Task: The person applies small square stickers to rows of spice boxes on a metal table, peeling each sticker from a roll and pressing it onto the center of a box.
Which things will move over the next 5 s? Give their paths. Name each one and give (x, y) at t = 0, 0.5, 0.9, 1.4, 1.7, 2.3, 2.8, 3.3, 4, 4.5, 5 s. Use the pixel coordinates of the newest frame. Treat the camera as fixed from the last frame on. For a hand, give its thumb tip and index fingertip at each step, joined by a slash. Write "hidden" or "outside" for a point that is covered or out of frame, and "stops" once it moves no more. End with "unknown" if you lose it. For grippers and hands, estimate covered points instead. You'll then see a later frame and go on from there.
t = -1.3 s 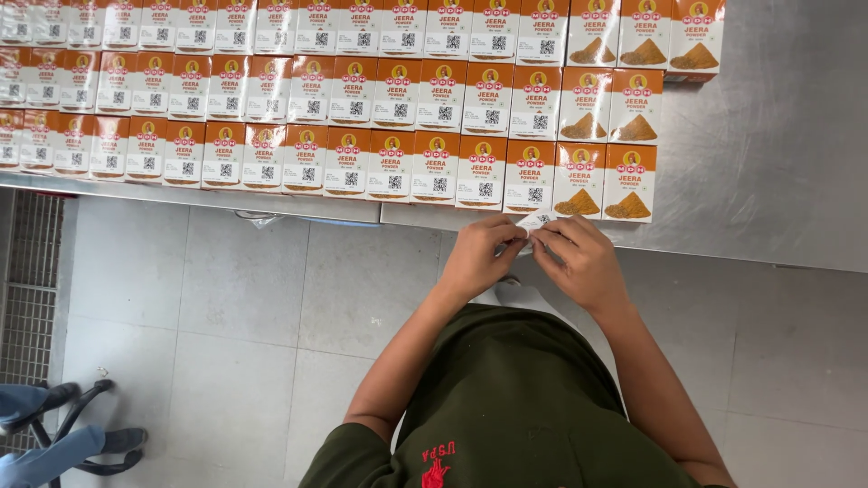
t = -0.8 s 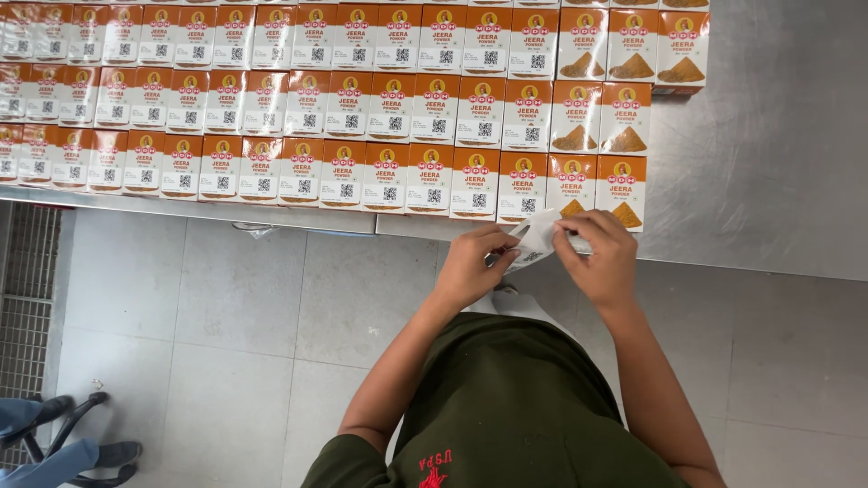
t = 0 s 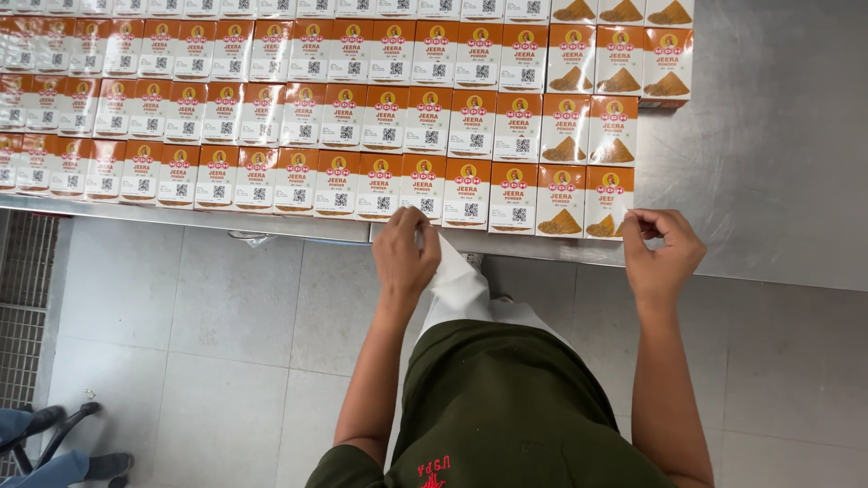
long white strip of QR stickers: (454, 271) (483, 301) (479, 301) (467, 278) (468, 282) (480, 245) (502, 207) (514, 127) (520, 81) (529, 75) (531, 75)
small white QR sticker: (625, 218) (535, 250) (528, 251) (528, 213) (541, 214) (547, 186) (565, 147) (562, 71) (549, 31) stops
left hand: (423, 223)/(425, 223) (522, 256)/(525, 256) (517, 250)/(516, 248) (502, 217)/(497, 213) (510, 222)/(505, 222) (531, 184)/(524, 183) (548, 140)/(540, 139) (536, 70)/(530, 69) (529, 32)/(524, 36) stops
right hand: (630, 215)/(631, 211) (549, 248)/(557, 244) (525, 267)/(531, 262) (551, 246)/(562, 235) (564, 231)/(548, 227) (580, 196)/(575, 187) (587, 163)/(582, 160) (586, 76)/(586, 76) (570, 24)/(575, 32) stops

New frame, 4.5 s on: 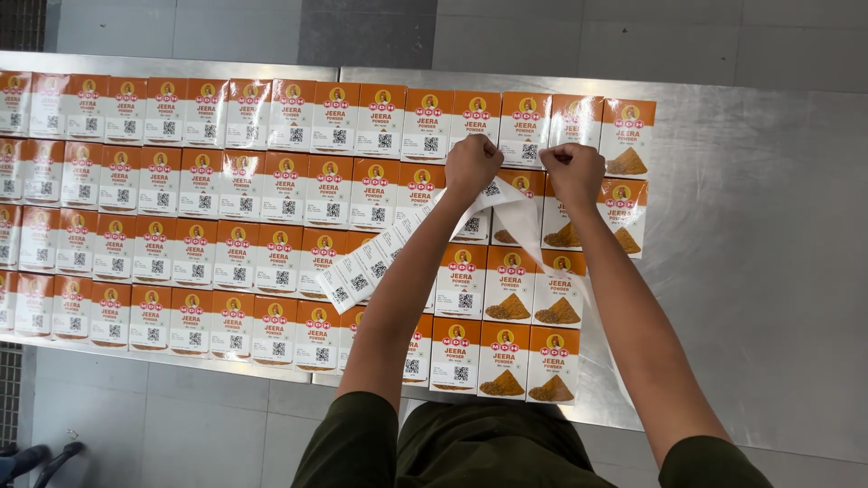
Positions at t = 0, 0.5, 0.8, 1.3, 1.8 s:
left hand: (498, 155)/(492, 156) (499, 155)/(492, 156) (498, 157)/(486, 158) (500, 160)/(483, 161) (495, 162)/(479, 170)
right hand: (541, 152)/(547, 154) (539, 151)/(546, 155) (539, 153)/(546, 157) (505, 176)/(511, 147) (530, 187)/(547, 159)

